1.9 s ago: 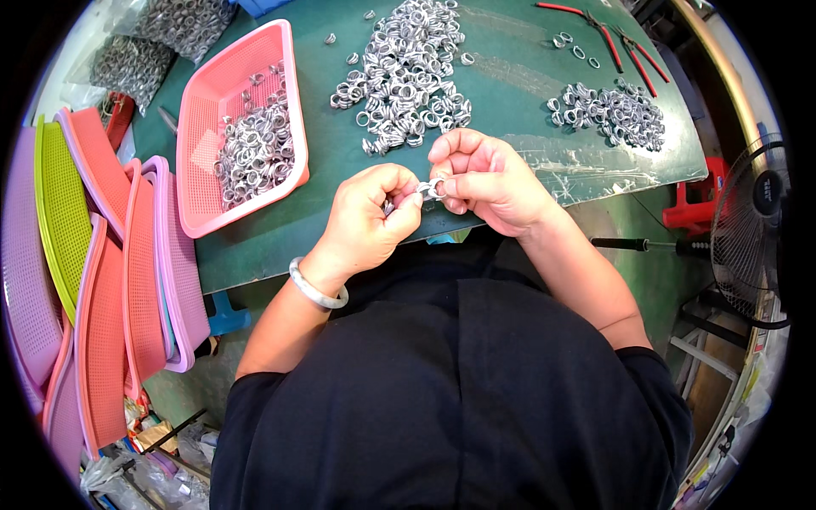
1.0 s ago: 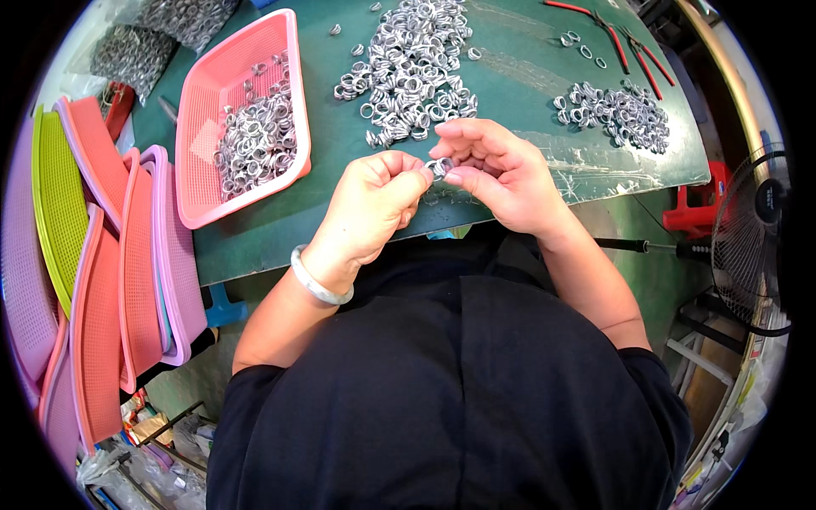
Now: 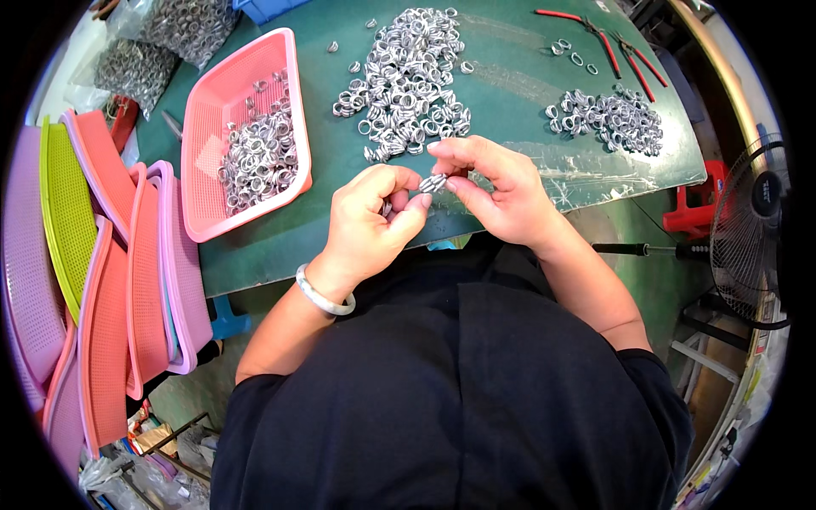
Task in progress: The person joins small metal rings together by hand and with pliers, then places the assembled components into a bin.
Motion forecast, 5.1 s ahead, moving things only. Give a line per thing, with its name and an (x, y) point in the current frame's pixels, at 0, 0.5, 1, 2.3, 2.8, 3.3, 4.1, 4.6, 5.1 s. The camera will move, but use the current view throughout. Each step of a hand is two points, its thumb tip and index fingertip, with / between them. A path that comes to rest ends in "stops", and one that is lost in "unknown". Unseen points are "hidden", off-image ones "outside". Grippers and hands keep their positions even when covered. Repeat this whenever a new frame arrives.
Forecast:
red-handled pliers: (631, 57) (631, 57) (631, 57) (631, 57) (629, 56) (634, 28) (478, 139) (468, 157) (458, 157)
interlocked silver ring piece: (432, 184) (424, 190) (443, 175) (429, 150) (410, 128) (413, 135) (391, 145) (381, 162) (386, 147)
handful of silver rings: (385, 208) (393, 200) (401, 192) (388, 169) hidden hidden hidden hidden hidden
left hand: (419, 199)/(414, 193) (418, 206)/(410, 196) (435, 185)/(427, 175) (421, 162)/(417, 151) (397, 137)/(394, 130) (396, 140)/(392, 132) (373, 150)/(373, 141) (359, 163)/(365, 156) (366, 156)/(377, 151)
right hand: (453, 183)/(436, 150) (446, 190)/(422, 168) (459, 176)/(443, 142) (620, 78)/(622, 61) (634, 73)/(649, 61) (654, 59)/(647, 22) (549, 162)/(521, 110) (535, 182)/(514, 132) (521, 196)/(504, 141)

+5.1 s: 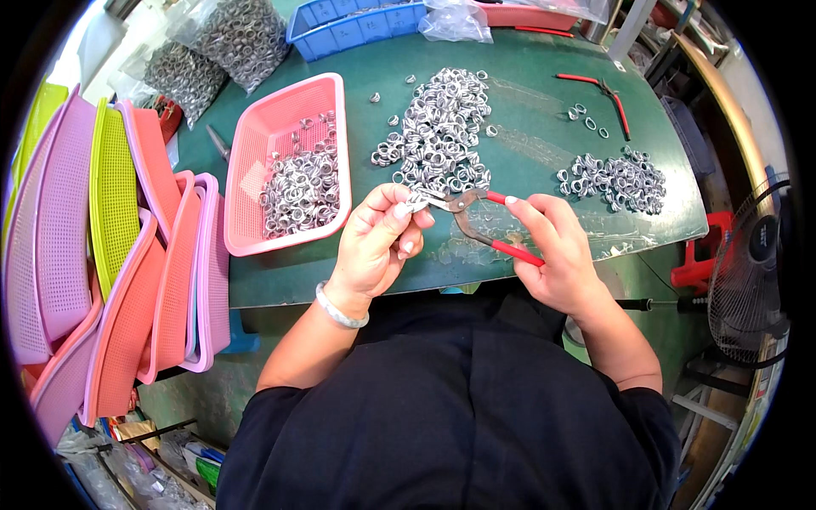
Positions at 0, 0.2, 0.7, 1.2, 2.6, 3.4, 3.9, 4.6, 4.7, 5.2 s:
red-handled pliers: (476, 214) (467, 209) (476, 210) (472, 213) (473, 203) (472, 212) (465, 210) (464, 223) (465, 226) (470, 232)
interlocked silver ring piece: (417, 200) (420, 195) (405, 187) (414, 188) (420, 196) (420, 196) (413, 196) (410, 210) (410, 215) (408, 226)
handful of silver rings: hidden hidden (389, 224) (392, 225) (395, 228) (387, 226) (381, 225) (381, 240) (382, 243) (380, 257)
left hand: (399, 206)/(409, 202) (402, 201)/(413, 198) (387, 192)/(400, 187) (394, 193)/(400, 194) (409, 197)/(411, 206) (415, 207)/(413, 193) (402, 207)/(401, 202) (403, 221)/(397, 225) (403, 224)/(398, 229) (402, 235)/(396, 232)
right hand: (526, 251)/(515, 203) (516, 252)/(507, 201) (527, 251)/(517, 201) (523, 251)/(513, 202) (534, 216)/(511, 191) (523, 240)/(510, 205) (519, 241)/(505, 204) (516, 254)/(506, 213) (516, 256)/(507, 216) (521, 260)/(510, 219)

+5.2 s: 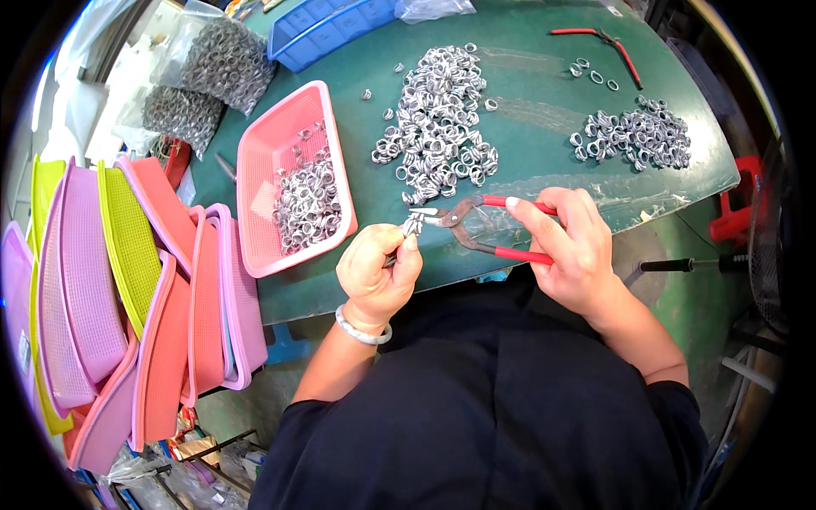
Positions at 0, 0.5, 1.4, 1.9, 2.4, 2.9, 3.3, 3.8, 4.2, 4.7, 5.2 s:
red-handled pliers: (474, 222) (649, 76) (672, 95) stops
interlocked silver ring piece: (413, 224) (406, 199) (451, 190) (457, 207) (450, 213) (460, 212) (471, 220) (469, 224) (465, 224) (456, 220) (453, 224)
handful of silver rings: (389, 260) hidden hidden hidden hidden hidden hidden (418, 255) (417, 253) stops
left hand: (409, 234)/(400, 233) (399, 209)/(398, 200) (443, 204)/(442, 189) (445, 219)/(443, 213) (437, 224)/(432, 226) (439, 218)/(439, 230) (438, 227)/(427, 233) (458, 239)/(457, 230) (457, 238)/(456, 231) (446, 237)/(445, 228) (447, 238)/(448, 227)
right hand: (541, 241)/(518, 200) (655, 105)/(665, 78) (543, 176)/(531, 137) (473, 210)/(456, 192) (462, 213)/(443, 180) (465, 215)/(449, 181) (477, 218)/(455, 181) (472, 220)/(451, 191) (464, 222)/(445, 188) (463, 225)/(447, 185) (459, 237)/(447, 191)

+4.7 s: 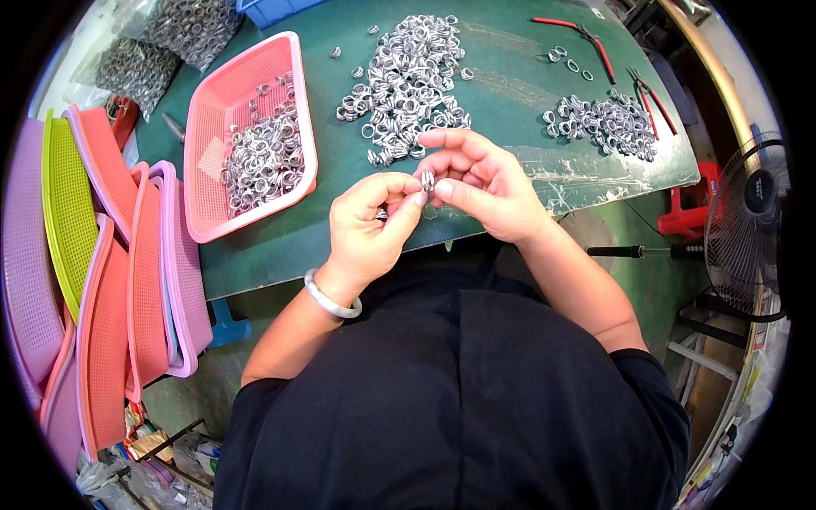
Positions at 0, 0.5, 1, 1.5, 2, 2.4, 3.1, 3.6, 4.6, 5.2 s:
interlocked silver ring piece: (427, 181) (425, 185) (424, 194) (416, 200) (406, 185) (402, 187) (413, 189) (418, 183) stops
handful of silver rings: (381, 214) (380, 213) (390, 231) (392, 239) (363, 225) (380, 229) (392, 227) (390, 227) (379, 203) (400, 221)
left hand: (418, 197)/(417, 188) (420, 198)/(421, 187) (403, 194)/(418, 198) (398, 204)/(411, 212) (359, 200)/(364, 199) (392, 186)/(400, 187) (403, 183)/(420, 183) (401, 180)/(422, 185) (415, 191)/(416, 177) (405, 182)/(417, 186)
right hand: (439, 184)/(425, 142) (433, 198)/(429, 145) (429, 209)/(436, 145) (423, 218)/(437, 140) (415, 196)/(405, 157) (406, 199)/(393, 157) (421, 202)/(414, 144) (426, 194)/(420, 142) (435, 190)/(435, 127) (425, 198)/(426, 138)

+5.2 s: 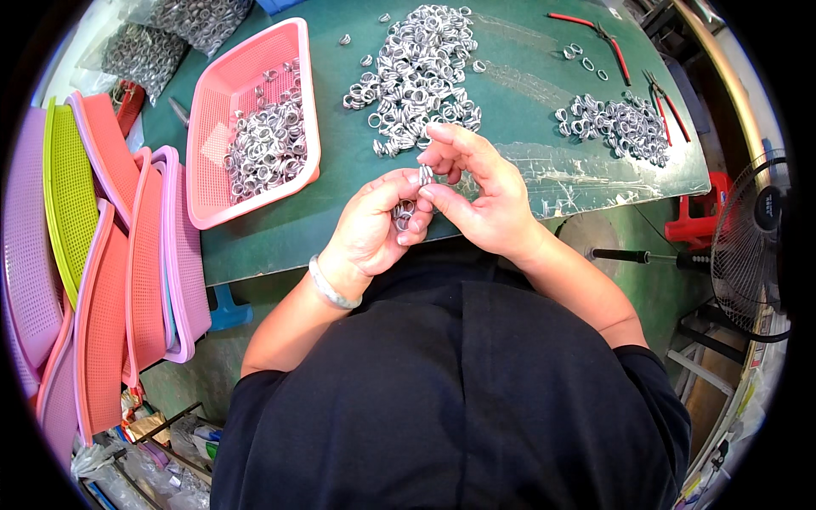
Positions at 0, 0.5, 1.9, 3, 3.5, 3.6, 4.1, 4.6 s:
handful of silver rings: (403, 214) (394, 201) (386, 187) (403, 206) (410, 207) stops
silver ridged ring: hidden (456, 136) (431, 160) (415, 164) stops
left hand: (410, 175)/(422, 179) (389, 169)/(394, 176) (423, 170)/(423, 164) (398, 153)/(427, 173) (402, 157)/(432, 179) (402, 158)/(429, 180) (407, 157)/(437, 181) (404, 160)/(437, 176)
right hand: (429, 192)/(432, 130) (452, 145)/(446, 101) (440, 159)/(421, 121) (434, 180)/(424, 120) (434, 172)/(425, 121) (434, 171)/(425, 120) (437, 159)/(419, 121) (439, 149)/(420, 122)

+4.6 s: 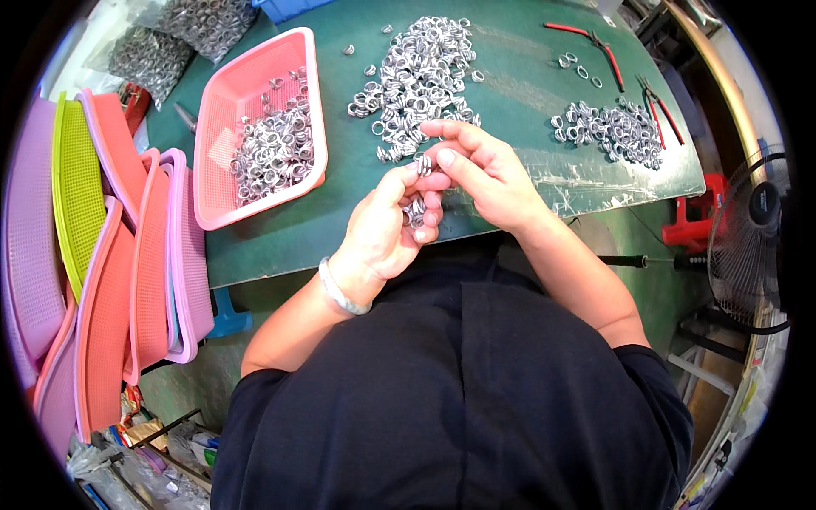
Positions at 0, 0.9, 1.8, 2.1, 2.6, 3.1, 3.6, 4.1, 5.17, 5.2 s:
silver ridged ring: hidden hidden hidden hidden hidden hidden (460, 147) (443, 171) (443, 179) (443, 180)
left hand: (409, 165)/(440, 181) (669, 269)/(660, 262) (625, 298)/(626, 287) (628, 304)/(627, 296) (615, 313)/(612, 300) (604, 301)/(604, 285) (432, 195)/(439, 187) (449, 186)/(449, 168) (441, 195)/(437, 175) (442, 194)/(438, 177)
right hand: (442, 154)/(424, 129) (309, 285)/(291, 293) (329, 287)/(314, 283) (320, 274)/(308, 273) (339, 279)/(321, 280) (352, 259)/(335, 255) (470, 147)/(451, 128) (456, 168)/(442, 133) (447, 193)/(452, 134) (448, 193)/(452, 137)

